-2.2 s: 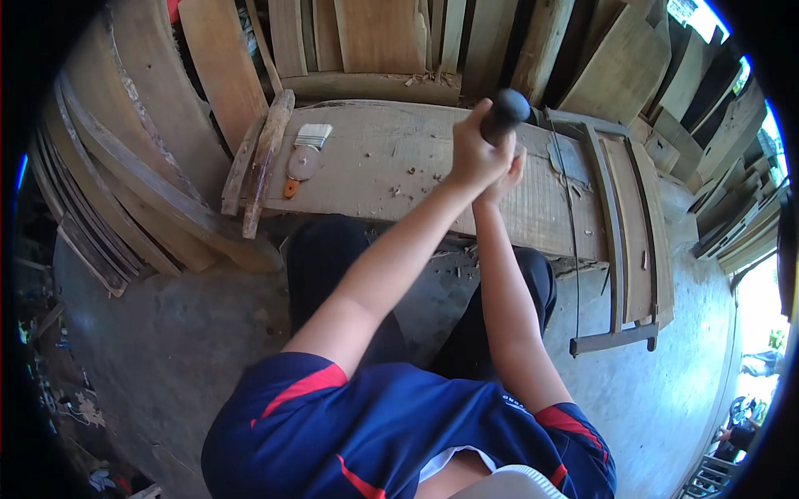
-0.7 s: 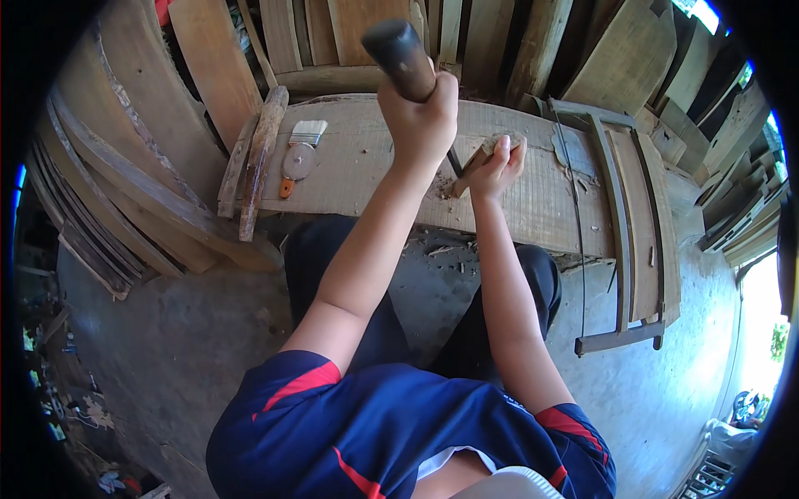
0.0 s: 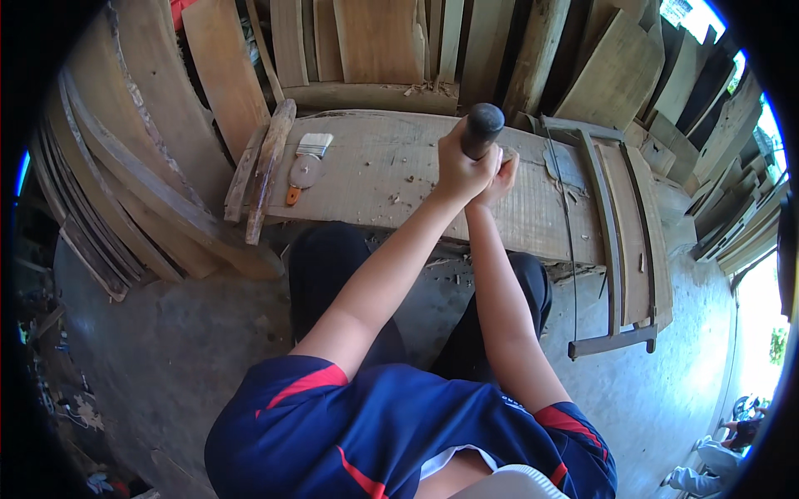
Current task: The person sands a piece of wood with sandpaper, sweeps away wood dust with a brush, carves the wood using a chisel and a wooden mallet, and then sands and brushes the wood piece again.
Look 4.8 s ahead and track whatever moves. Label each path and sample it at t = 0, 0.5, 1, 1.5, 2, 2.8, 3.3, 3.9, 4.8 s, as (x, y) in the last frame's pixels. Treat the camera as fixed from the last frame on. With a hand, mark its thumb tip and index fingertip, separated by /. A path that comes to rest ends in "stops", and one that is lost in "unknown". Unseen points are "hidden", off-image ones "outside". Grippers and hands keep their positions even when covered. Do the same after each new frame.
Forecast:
long chisel with dark wooden handle: (476, 145) (383, 170) (373, 236) (345, 184) (326, 173) (327, 166) stops
short split piece of wood: (471, 178) (471, 181) (489, 200) (475, 205) (451, 197) (451, 197) (454, 197) (453, 201) (450, 202)
round sandpaper disc: (305, 170) (305, 170) (305, 170) (305, 170) (305, 170) (303, 166) (445, 183) (450, 178) (452, 174)
left hand: (484, 135)/(479, 135) (386, 144)/(373, 150) (354, 231)/(356, 224) (341, 203)/(352, 196) (311, 186)/(326, 183) (307, 173)/(287, 168) (444, 194)/(445, 177) (441, 189)/(450, 175) (447, 187)/(453, 180)
right hand: (495, 149)/(494, 155) (500, 154)/(491, 158) (533, 202)/(525, 190) (503, 219)/(500, 218) (463, 224)/(448, 235) (457, 228)/(450, 236) (459, 172)/(467, 154) (461, 169)/(462, 157) (464, 168)/(466, 158)

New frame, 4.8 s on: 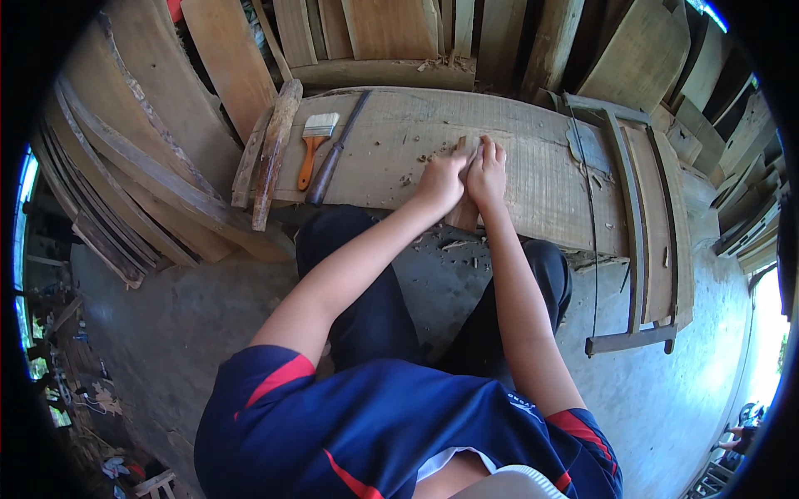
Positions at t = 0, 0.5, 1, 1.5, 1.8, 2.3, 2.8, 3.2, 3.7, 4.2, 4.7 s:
round sandpaper disc: (467, 156) (459, 144) (462, 134) (467, 136) (474, 158) (469, 151) (465, 134) (467, 142) (469, 145) (461, 159) (463, 165)
left hand: (463, 168)/(470, 161) (454, 159)/(457, 155) (457, 146)/(457, 144) (456, 150)/(461, 146) (459, 172)/(470, 163) (457, 160)/(466, 154) (454, 145)/(463, 140) (456, 150)/(464, 140) (463, 152)/(465, 146) (453, 171)/(460, 165) (456, 178)/(467, 173)

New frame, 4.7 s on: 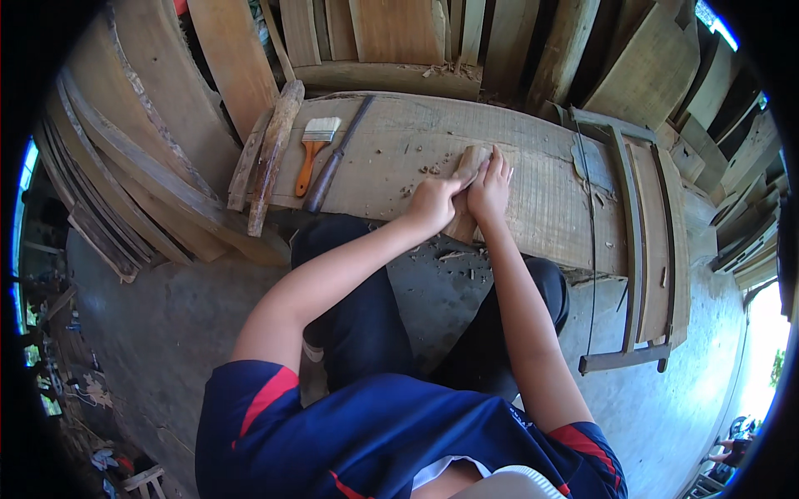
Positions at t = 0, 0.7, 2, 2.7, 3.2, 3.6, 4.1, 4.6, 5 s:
round sandpaper disc: (464, 178) (463, 153) (463, 174) (467, 154) (462, 178) (465, 178) (471, 156) (463, 147) (393, 155)
left hand: (455, 188)/(467, 184) (457, 166)/(464, 156) (450, 185)/(470, 167) (455, 164)/(463, 150) (453, 182)/(469, 167) (450, 189)/(471, 173) (457, 162)/(465, 151) (452, 156)/(462, 148) (387, 146)/(389, 138)
right hand: (486, 162)/(497, 148) (481, 157)/(495, 141) (486, 160)/(493, 145) (479, 155)/(482, 140) (486, 160)/(488, 146) (484, 161)/(487, 147) (482, 156)/(484, 144) (481, 156)/(483, 141) (487, 154)/(491, 138)

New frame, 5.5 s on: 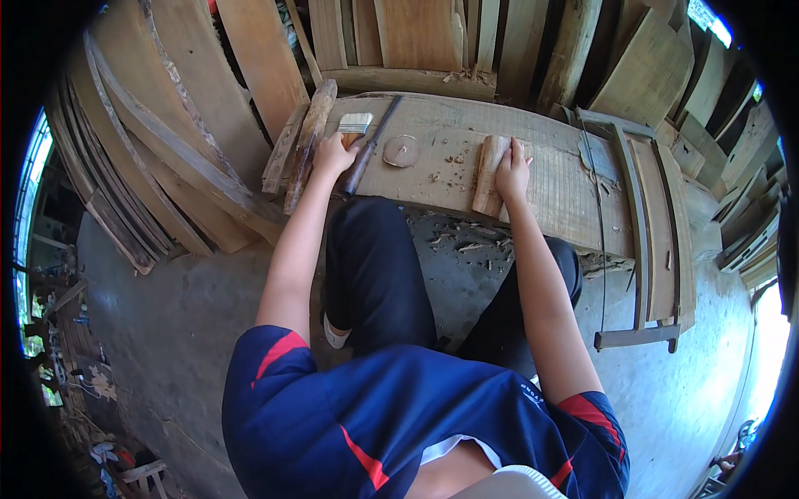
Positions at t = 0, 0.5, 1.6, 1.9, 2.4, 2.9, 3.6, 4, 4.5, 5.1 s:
short split piece of wood: (493, 176) (494, 175) (498, 179) (540, 181) (545, 179) stops
paintbrush with orange handle: (350, 136) (436, 141) (431, 164) (432, 161) (471, 184) (479, 170) (483, 182) (478, 165) (483, 119) (445, 168)
left hand: (354, 146)/(341, 139) (415, 139)/(405, 143) (426, 152)/(414, 150) (442, 134)/(432, 133) (480, 166)/(460, 162) (477, 155)/(473, 151) (481, 168)/(479, 165) (474, 159)/(467, 156) (456, 128)/(456, 124) (440, 131)/(445, 132)
right hand: (507, 150)/(511, 137) (516, 149)/(524, 139) (483, 157)/(504, 137) (530, 157)/(549, 142) (553, 157)/(558, 149) (560, 156)/(558, 153) stops

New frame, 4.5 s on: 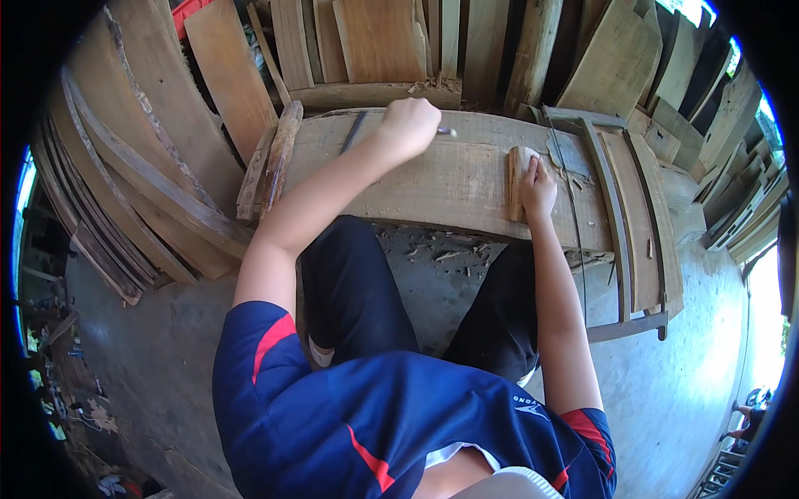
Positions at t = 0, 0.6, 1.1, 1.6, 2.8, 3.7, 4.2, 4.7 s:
paintbrush with orange handle: (443, 131) (409, 184) (460, 135) (440, 105) (433, 144) stops
left hand: (419, 141)/(420, 138) (405, 146)/(410, 146) (462, 125)/(457, 119) (443, 129)/(438, 124) (399, 276)/(403, 269) (407, 286)/(411, 280) (409, 287)/(413, 281) unknown
right hand: (533, 162)/(532, 157) (531, 162)/(530, 157) (531, 159)/(531, 158) (532, 158)/(528, 160) (482, 399)/(515, 398) (487, 387)/(502, 385) stops

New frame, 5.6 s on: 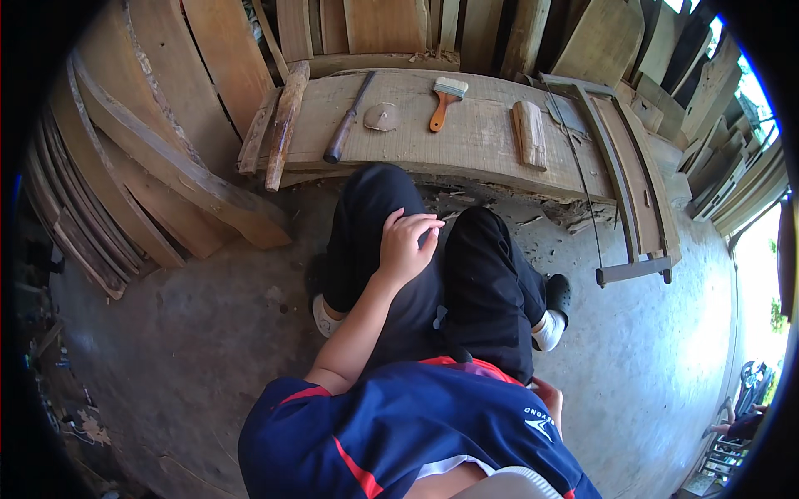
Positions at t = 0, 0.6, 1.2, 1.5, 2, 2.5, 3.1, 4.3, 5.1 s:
short split piece of wood: (529, 135) (529, 135) (529, 135) (529, 135) (529, 135) (511, 125) (493, 115) (485, 111) (487, 102)
paintbrush with orange handle: (446, 99) (446, 99) (446, 99) (446, 99) (446, 99) (446, 99) (446, 99) (465, 116) (311, 106)
left hand: (435, 230)/(438, 227) (436, 233)/(441, 227) (405, 225)/(412, 217) (383, 208)/(388, 202) (373, 208)/(378, 201) (391, 196)/(384, 173) (383, 182)/(378, 163) (452, 107)/(435, 114) (305, 120)/(300, 117)
right hand: (522, 395)/(530, 378) (527, 415)/(529, 398) (544, 384)/(534, 395) (551, 352)/(542, 369) (580, 248)/(579, 256) (494, 130)/(524, 128) (478, 121)/(504, 108) (479, 137)/(498, 105) (482, 128)/(502, 108)

